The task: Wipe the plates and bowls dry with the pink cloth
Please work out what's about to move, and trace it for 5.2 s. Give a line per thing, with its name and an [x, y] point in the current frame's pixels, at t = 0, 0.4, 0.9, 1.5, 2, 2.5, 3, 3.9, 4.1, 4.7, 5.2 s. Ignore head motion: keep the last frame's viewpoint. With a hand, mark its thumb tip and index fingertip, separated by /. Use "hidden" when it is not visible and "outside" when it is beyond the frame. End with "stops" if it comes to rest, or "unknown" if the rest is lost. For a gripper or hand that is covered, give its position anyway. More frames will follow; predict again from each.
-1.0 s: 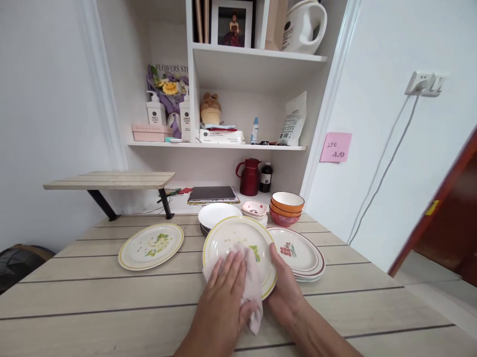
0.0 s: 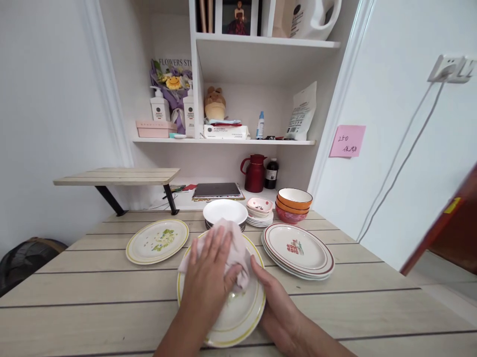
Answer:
yellow-rimmed floral plate: [221, 289] [239, 266] [225, 283] [243, 257] [231, 285] [228, 286] [242, 265] [235, 276] [236, 279] [230, 275] [239, 288]
pink cloth: [224, 254] [232, 259] [240, 278] [255, 282] [221, 259] [239, 275] [237, 264] [237, 264] [237, 264] [228, 270] [224, 270]
left hand: [238, 266]/[233, 235] [235, 269]/[223, 237] [254, 291]/[249, 250] [265, 307]/[258, 261] [225, 266]/[216, 238] [252, 296]/[249, 252] [198, 244]/[184, 225] [209, 257]/[229, 254] [210, 257]/[229, 254] [210, 253]/[234, 254] [213, 253]/[237, 255]
right hand: [248, 256]/[227, 256] [266, 244]/[246, 240] [253, 252]/[231, 254] [272, 242]/[248, 240] [256, 251]/[235, 252] [254, 253]/[231, 256] [265, 244]/[246, 244] [255, 247]/[255, 239] [257, 253]/[263, 227] [249, 293]/[235, 265] [234, 284]/[217, 264]

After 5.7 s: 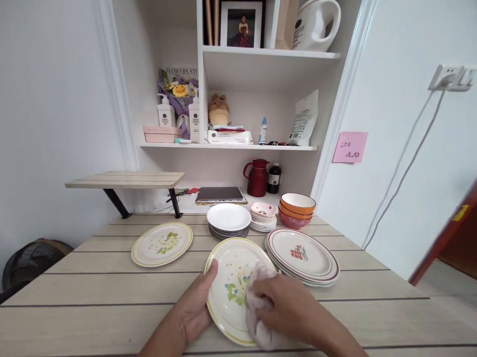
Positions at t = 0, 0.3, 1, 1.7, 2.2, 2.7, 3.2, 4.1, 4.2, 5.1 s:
pink cloth: [261, 305] [228, 291] [220, 296] [226, 307] [255, 276] [211, 271] [249, 261] [277, 310] [267, 319] [240, 315]
left hand: [219, 262]/[239, 262] [218, 258]/[241, 261] [220, 259]/[238, 261] [213, 257]/[239, 261] [219, 260]/[237, 261] [209, 258]/[234, 255] [215, 258]/[235, 260] stops
right hand: [269, 310]/[264, 314] [232, 298]/[224, 255] [232, 308]/[218, 278] [240, 313]/[221, 294] [267, 278]/[257, 270] [221, 276]/[207, 265] [261, 265]/[253, 257] [268, 304]/[258, 295] [260, 324]/[247, 313] [235, 307]/[225, 296]

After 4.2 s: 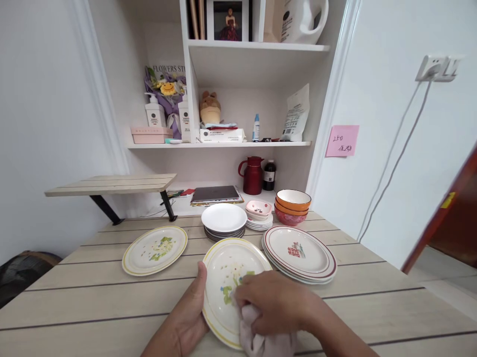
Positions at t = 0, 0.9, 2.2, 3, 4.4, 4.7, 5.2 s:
pink cloth: [263, 331] [236, 324] [242, 261] [232, 323] [257, 270] [238, 248] [240, 334]
right hand: [258, 330]/[245, 319] [233, 314]/[222, 302] [248, 258]/[238, 244] [251, 340]/[223, 337] [266, 274]/[251, 261] [245, 254]/[235, 236] outside

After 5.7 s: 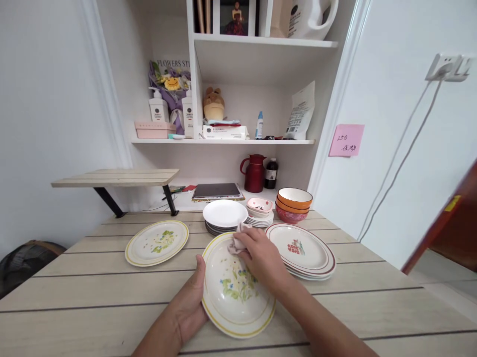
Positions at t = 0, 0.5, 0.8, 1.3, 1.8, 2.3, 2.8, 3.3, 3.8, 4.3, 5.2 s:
yellow-rimmed floral plate: [238, 285] [237, 285] [237, 281] [237, 284] [237, 282] [236, 284] [237, 286] [239, 288] [237, 287] [238, 289] [225, 273]
pink cloth: [238, 241] [229, 314] [249, 258] [206, 261] [249, 249] [273, 335] [235, 246] [214, 276] [254, 312] [243, 267] [246, 277]
left hand: [208, 257]/[230, 257] [203, 254]/[234, 259] [207, 256]/[231, 258] [200, 253]/[227, 253] [211, 258]/[228, 258] [213, 255]/[232, 258] [212, 256]/[231, 257] [211, 255]/[230, 257] [212, 256]/[232, 257] [213, 256]/[229, 256] [205, 256]/[216, 245]
right hand: [243, 250]/[233, 237] [237, 343]/[228, 341] [252, 271]/[239, 262] [213, 294]/[197, 269] [255, 259]/[239, 254] [256, 347]/[244, 321] [236, 255]/[231, 246] [216, 281]/[208, 275] [222, 302]/[230, 292] [232, 244]/[231, 240] [228, 264]/[225, 228]

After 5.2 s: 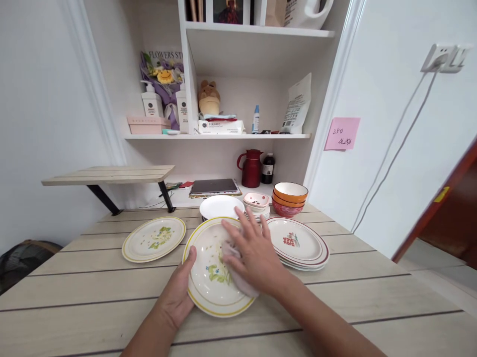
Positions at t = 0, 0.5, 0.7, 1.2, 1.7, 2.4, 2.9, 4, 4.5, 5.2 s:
yellow-rimmed floral plate: [222, 267] [214, 262] [196, 248] [213, 263] [247, 228] [314, 236] [311, 240] [301, 240] [293, 238] [293, 238]
pink cloth: [240, 270] [255, 248] [254, 262] [230, 298] stops
left hand: [202, 251]/[213, 240] [194, 250]/[201, 241] [176, 246]/[180, 236] [190, 251]/[201, 239] [197, 246]/[217, 241] [208, 252]/[218, 252] [210, 251]/[219, 253] [213, 253]/[222, 256] [215, 254]/[222, 256] [212, 257]/[219, 257]
right hand: [224, 258]/[221, 224] [246, 226]/[244, 219] [239, 232]/[234, 233] [229, 242]/[226, 246] [270, 221]/[263, 204] [333, 236]/[333, 230] [329, 241]/[332, 238] [330, 226]/[321, 234] [322, 229]/[316, 233] [330, 237]/[323, 224]

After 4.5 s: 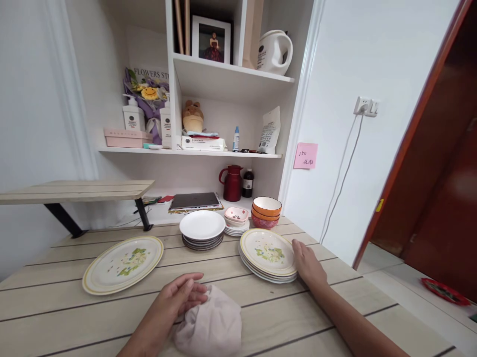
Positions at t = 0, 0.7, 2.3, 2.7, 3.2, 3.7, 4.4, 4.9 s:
yellow-rimmed floral plate: [124, 265] [124, 265] [128, 262] [168, 250] [234, 260] [246, 253] [218, 302] [221, 296]
pink cloth: [210, 321] [210, 321] [210, 321] [210, 321] [210, 321] [210, 325] [184, 283] [226, 304]
left hand: [196, 276]/[203, 277] [192, 279]/[200, 279] [122, 288]/[134, 275] [148, 262]/[133, 254] [205, 261]/[199, 244] [206, 356]/[216, 317] [175, 312]/[188, 280] [220, 336]/[237, 293]
right hand: [295, 242]/[291, 246] [301, 249]/[295, 238] [148, 242]/[150, 240] [193, 258]/[198, 227] [247, 256]/[237, 248] [257, 255]/[253, 244] [233, 276]/[226, 274] [237, 268]/[226, 278]

